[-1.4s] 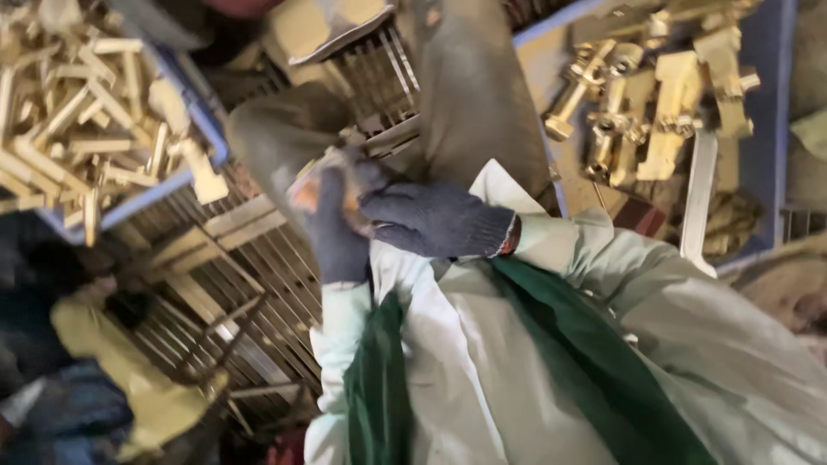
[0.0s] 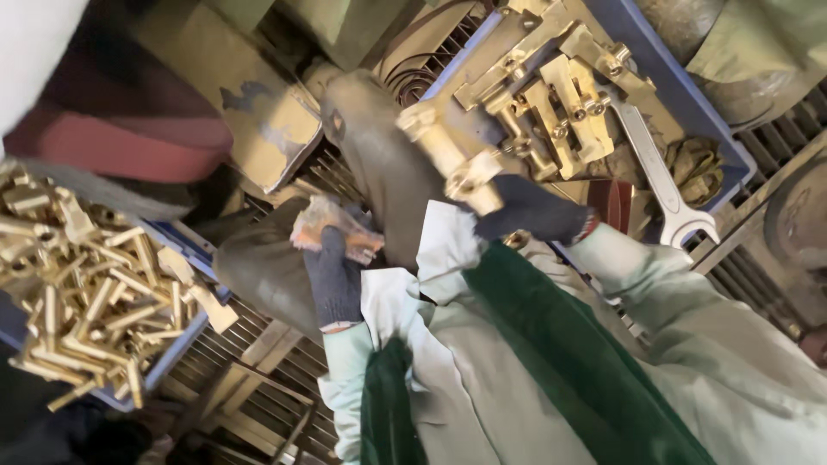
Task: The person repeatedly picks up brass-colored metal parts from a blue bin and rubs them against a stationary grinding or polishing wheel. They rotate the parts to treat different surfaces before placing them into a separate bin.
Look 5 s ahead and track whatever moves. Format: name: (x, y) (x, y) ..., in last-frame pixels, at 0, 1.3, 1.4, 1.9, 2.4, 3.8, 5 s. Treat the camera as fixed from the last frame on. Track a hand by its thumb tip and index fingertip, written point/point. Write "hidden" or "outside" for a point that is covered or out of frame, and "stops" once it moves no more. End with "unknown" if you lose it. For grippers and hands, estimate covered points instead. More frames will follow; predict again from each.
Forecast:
brass faucet body: (451, 158) (277, 201) (272, 194) (257, 178) (256, 177) (255, 189) (255, 188)
folded multicolored rag: (333, 229) (258, 202) (255, 190) (244, 172) (245, 171) (241, 180) (241, 182)
left hand: (333, 232)/(329, 215) (289, 194)/(248, 174) (281, 182)/(251, 166) (254, 159)/(254, 160) (254, 153)/(256, 159) (249, 163)/(256, 172) (250, 163)/(253, 157)
right hand: (480, 229)/(467, 210) (313, 236)/(299, 197) (299, 229)/(284, 195) (281, 205)/(280, 190) (276, 203)/(276, 188) (272, 211)/(268, 197) (278, 208)/(261, 187)

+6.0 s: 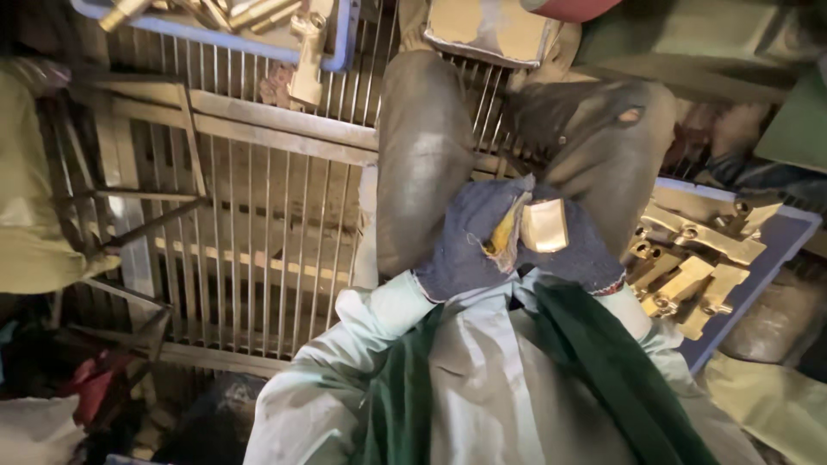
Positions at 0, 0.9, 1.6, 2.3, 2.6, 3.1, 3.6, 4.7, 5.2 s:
brass faucet body: (544, 229) (545, 203) (507, 101) (541, 209) (550, 194) (535, 157) (505, 116) (522, 137) (505, 121)
folded multicolored rag: (507, 232) (511, 212) (490, 49) (428, 147) (510, 153) (508, 144) (497, 62) (485, 124) (493, 63)
left hand: (543, 246)/(521, 186) (545, 239)/(540, 168) (522, 61)/(501, 40) (447, 143)/(459, 149) (535, 198)/(521, 156) (531, 179)/(538, 111) (519, 82)/(514, 55) (497, 124)/(509, 78) (518, 82)/(511, 50)
right hand: (513, 252)/(520, 203) (509, 234)/(515, 177) (492, 123)/(493, 103) (529, 239)/(524, 215) (516, 225)/(544, 193) (494, 186)/(529, 133) (481, 138)/(492, 106) (481, 165)/(507, 115) (480, 140)/(487, 106)

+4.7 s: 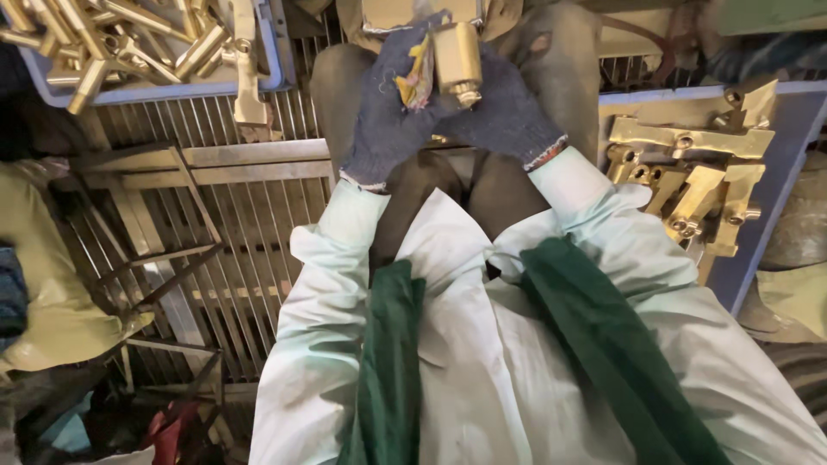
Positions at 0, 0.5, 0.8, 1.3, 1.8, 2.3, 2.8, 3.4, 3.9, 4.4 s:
brass faucet body: (457, 75) (438, 66) (433, 63) (439, 62) (445, 57) (464, 86) (487, 205) (478, 146) (469, 118) (456, 142)
folded multicolored rag: (416, 74) (410, 13) (406, 13) (408, 15) (411, 14) (410, 48) (446, 220) (438, 159) (436, 144) (387, 116)
left hand: (422, 67)/(426, 21) (437, 22)/outside (431, 17)/(426, 13) (435, 18)/(433, 10) (436, 16)/(439, 13) (454, 50)/(442, 33) (469, 200)/(455, 161) (470, 158)/(447, 99) (489, 154)/(437, 92) (456, 151)/(441, 91)
right hand: (428, 118)/(434, 58) (416, 91)/(416, 56) (416, 87)/(421, 67) (424, 88)/(432, 65) (430, 84)/(431, 58) (456, 122)/(459, 92) (466, 218)/(440, 137) (468, 186)/(456, 87) (464, 143)/(467, 98) (454, 195)/(451, 118)

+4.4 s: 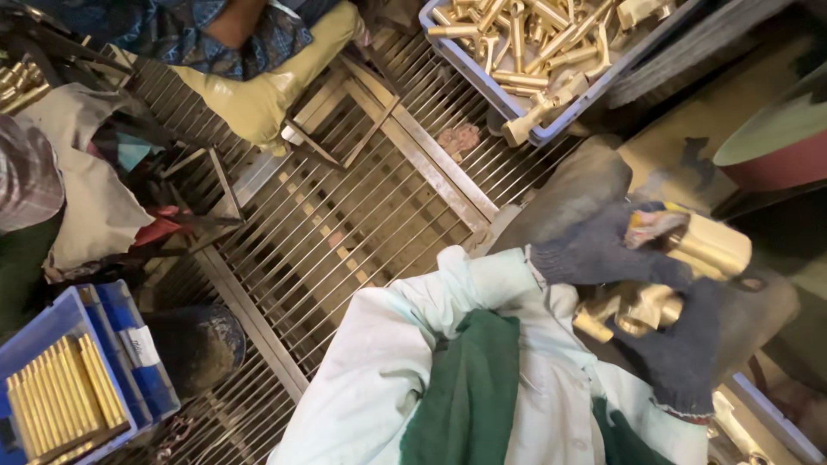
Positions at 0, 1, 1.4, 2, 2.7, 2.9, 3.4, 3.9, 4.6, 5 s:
brass faucet body: (665, 284) (655, 277) (659, 250) (659, 230) (642, 240) (641, 240) (645, 235) (664, 223) (652, 288) (659, 249)
folded multicolored rag: (653, 226) (654, 229) (672, 191) (648, 188) (641, 189) (644, 181) (639, 186) (648, 182) (636, 258) (664, 201)
left hand: (685, 286)/(698, 249) (666, 261)/(683, 233) (684, 217)/(684, 206) (663, 199)/(656, 210) (658, 201)/(657, 206) (658, 202)/(659, 202) (652, 200)/(658, 203) (666, 199)/(665, 191) (648, 264)/(697, 242) (677, 225)/(685, 200)
right hand: (608, 312)/(668, 269) (594, 297)/(650, 264) (619, 263)/(657, 234) (670, 221)/(665, 211) (635, 244)/(652, 217) (613, 253)/(653, 221) (638, 238)/(643, 221) (669, 217)/(660, 212) (616, 292)/(652, 256) (603, 264)/(652, 236)

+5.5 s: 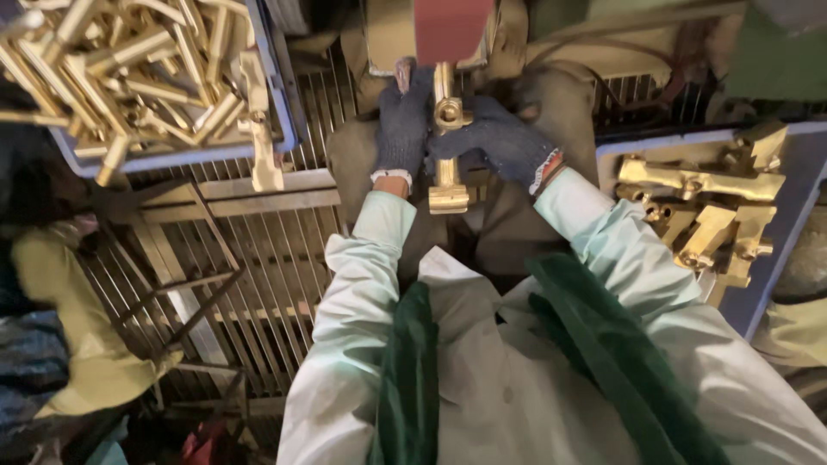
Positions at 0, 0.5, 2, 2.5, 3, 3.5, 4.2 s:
brass faucet body: (448, 119) (448, 151) (494, 224) (491, 204) (458, 151) (446, 112) (446, 146)
folded multicolored rag: (404, 74) (401, 101) (400, 217) (443, 210) (413, 90) (401, 78) (392, 97)
left hand: (423, 75)/(424, 80) (424, 97)/(427, 95) (440, 245)/(432, 215) (489, 232)/(474, 172) (444, 89)/(440, 94) (418, 76)/(424, 77) (418, 102)/(417, 90)
right hand: (440, 147)/(427, 122) (437, 191)/(432, 151) (478, 276)/(506, 227) (468, 241)/(460, 200) (436, 196)/(433, 123) (424, 134)/(419, 133) (428, 194)/(431, 112)

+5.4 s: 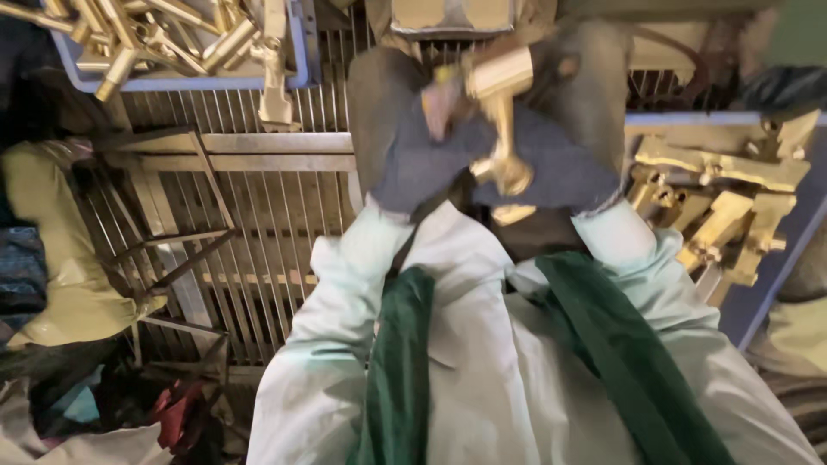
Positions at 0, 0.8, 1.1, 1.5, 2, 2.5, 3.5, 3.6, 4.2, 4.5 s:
brass faucet body: (504, 136) (495, 101) (477, 89) (497, 62) (488, 135) (583, 115) (560, 122) (552, 102) (550, 8) (546, 7)
folded multicolored rag: (441, 103) (451, 90) (435, 29) (438, 17) (437, 112) (467, 72) (421, 116) (429, 108) (451, 46) (458, 45)
left hand: (482, 128)/(477, 101) (496, 111)/(476, 55) (463, 33)/(463, 43) (463, 13)/(471, 8) (504, 140)/(480, 104) (515, 130)/(500, 64) (464, 148)/(455, 99) (467, 147)/(458, 93) (470, 23)/(470, 25) (470, 19)/(473, 21)
right hand: (485, 191)/(485, 133) (460, 158)/(476, 95) (446, 125)/(453, 49) (480, 87)/(474, 83) (512, 167)/(522, 107) (674, 137)/(679, 105) (657, 116)/(674, 106) (676, 86)/(681, 82) outside outside

